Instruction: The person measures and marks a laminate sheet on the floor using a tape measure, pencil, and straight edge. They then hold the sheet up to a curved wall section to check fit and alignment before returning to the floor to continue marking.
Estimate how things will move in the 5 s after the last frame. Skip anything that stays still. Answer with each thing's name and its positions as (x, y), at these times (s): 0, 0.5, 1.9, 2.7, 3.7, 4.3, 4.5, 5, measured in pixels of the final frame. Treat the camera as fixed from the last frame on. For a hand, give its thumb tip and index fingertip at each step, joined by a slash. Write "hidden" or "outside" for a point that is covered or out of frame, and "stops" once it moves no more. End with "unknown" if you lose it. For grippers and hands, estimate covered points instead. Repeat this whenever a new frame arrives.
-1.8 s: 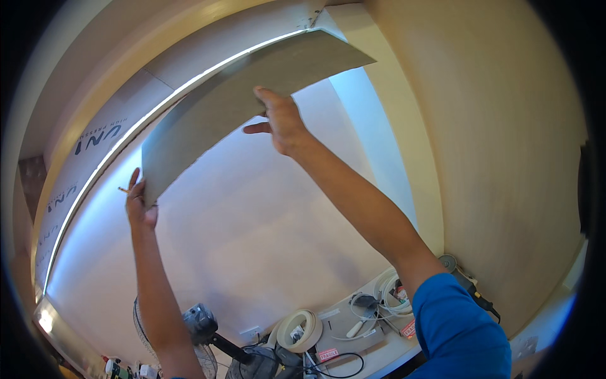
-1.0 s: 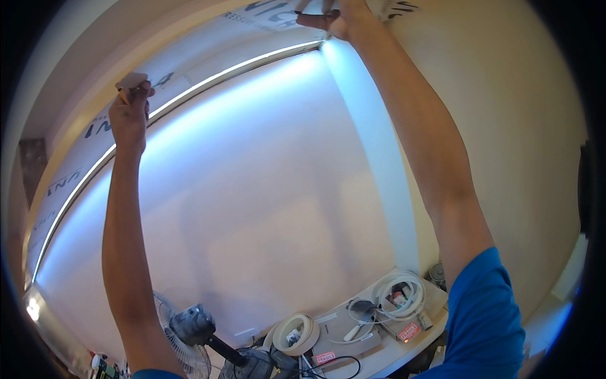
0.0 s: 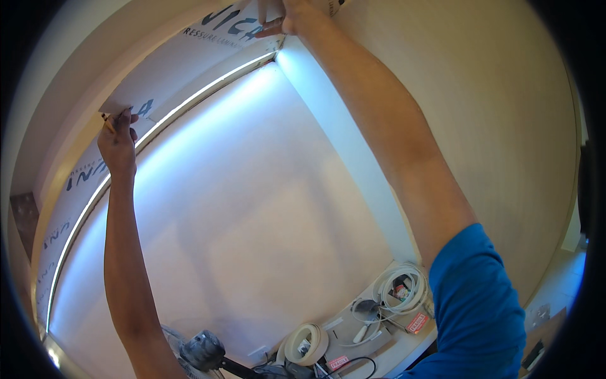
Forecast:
grey laminate sheet with printed wood-tone face: (197, 51) (199, 62) (202, 43) (206, 45) (212, 51) (210, 33) (212, 34) (215, 43)
yellow pencil: (109, 125) (109, 111) (106, 102) (109, 97) (110, 92) (107, 93) (107, 92) (112, 90)
left hand: (133, 108)/(136, 107) (131, 101)/(127, 103) (128, 96)/(123, 103) (133, 89)/(128, 97) (131, 94)/(126, 100) (129, 88)/(124, 93) stops

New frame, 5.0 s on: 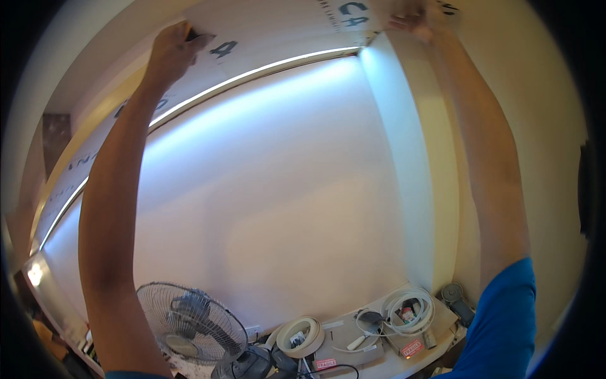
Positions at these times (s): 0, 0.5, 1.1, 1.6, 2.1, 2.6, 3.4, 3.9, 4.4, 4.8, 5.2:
grey laminate sheet with printed wood-tone face: (308, 17) (315, 19) (315, 13) (323, 0) outside (376, 40) hidden hidden hidden hidden hidden
yellow pencil: (191, 32) (196, 31) hidden hidden hidden (166, 134) outside outside hidden hidden hidden
left hand: (212, 34)/(205, 35) (214, 33)/(212, 29) (214, 33)/(210, 34) (200, 18)/(191, 22) (140, 61)/(137, 65) (183, 142)/(197, 137) outside outside unknown
right hand: outside outside/(418, 2) outside/(423, 9) outside outside unknown

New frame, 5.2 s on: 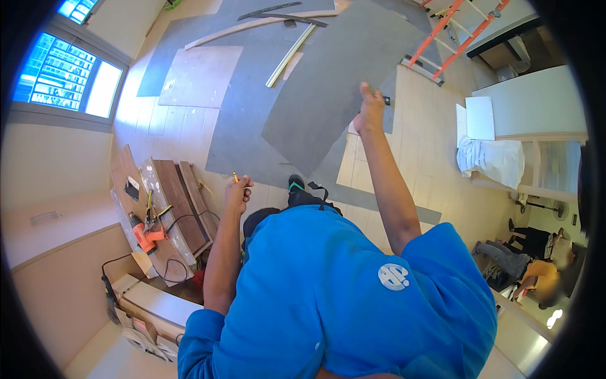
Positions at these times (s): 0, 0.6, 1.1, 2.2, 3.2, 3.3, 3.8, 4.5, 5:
grey laminate sheet with printed wood-tone face: (336, 85) (322, 102) (305, 115) (378, 125) (390, 116) (389, 114) (376, 88) (371, 41) (358, 14)
yellow pencil: (236, 178) (232, 154) (211, 132) (296, 108) (281, 129) (281, 130) (271, 121) (305, 85) (317, 50)
left hand: (247, 175)/(248, 178) (233, 135)/(240, 142) (225, 129)/(226, 130) (308, 114)/(306, 111) (293, 132)/(277, 140) (293, 133)/(278, 142) (280, 126)/(272, 129) (313, 87)/(310, 92) (326, 46)/(328, 54)
right hand: (360, 83)/(361, 78) (366, 99)/(365, 92) (365, 123)/(362, 115) (413, 143)/(409, 138) (423, 128)/(418, 127) (423, 125)/(418, 125) (411, 97)/(409, 99) (392, 44)/(392, 45) (378, 10)/(375, 10)

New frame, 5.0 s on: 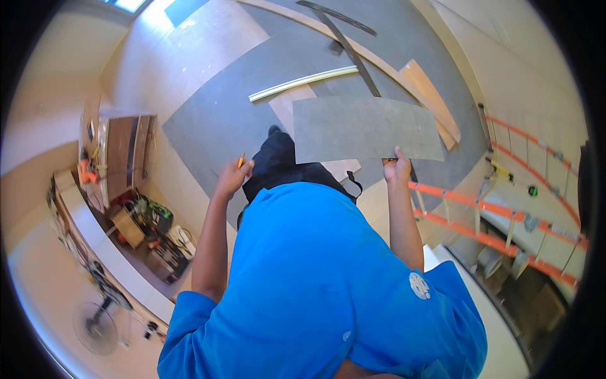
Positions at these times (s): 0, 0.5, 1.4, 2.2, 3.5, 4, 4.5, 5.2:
grey laminate sheet with printed wood-tone face: (367, 129) (369, 112) (326, 105) (326, 103) (320, 49) (302, 77) (296, 78) (293, 66)
yellow pencil: (241, 161) (280, 159) (338, 244) (264, 147) (278, 136) (268, 116) (260, 120) (247, 125)
left hand: (253, 164)/(250, 171) (288, 159)/(280, 166) (344, 244)/(338, 253) (270, 146)/(270, 146) (281, 139)/(278, 139) (271, 116)/(275, 119) (260, 113)/(261, 110) (254, 118)/(251, 113)
right hand: (397, 145)/(397, 140) (391, 112)/(393, 110) (343, 112)/(344, 112) (344, 114)/(343, 117) (328, 75)/(327, 70) (328, 75)/(319, 73) (314, 79)/(306, 77) (301, 94)/(297, 93)

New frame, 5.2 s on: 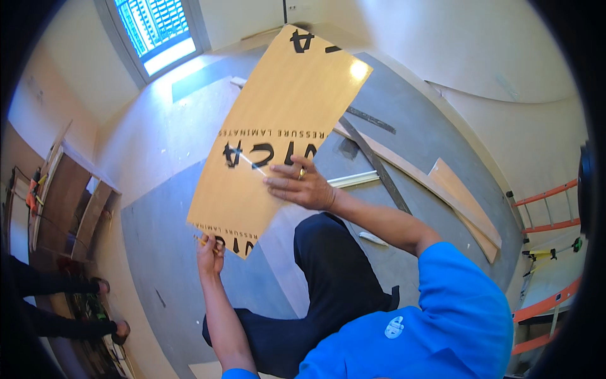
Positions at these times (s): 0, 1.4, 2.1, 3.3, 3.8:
grey laminate sheet with printed wood-tone face: (275, 137) (308, 225) (301, 226) stops
yellow pencil: (202, 242) (270, 248) (256, 255) (293, 259) (296, 268)
long cream metal straight edge: (341, 181) (341, 181) (282, 196) (264, 207) (254, 230)
left hand: (213, 232)/(211, 224) (274, 249)/(271, 252) (263, 256)/(260, 259) (302, 266)/(285, 260) (297, 272)/(285, 270)
right hand: (285, 192)/(277, 191) (322, 206)/(317, 200) (308, 197)/(301, 185) (295, 211)/(285, 221) (284, 224)/(271, 226)

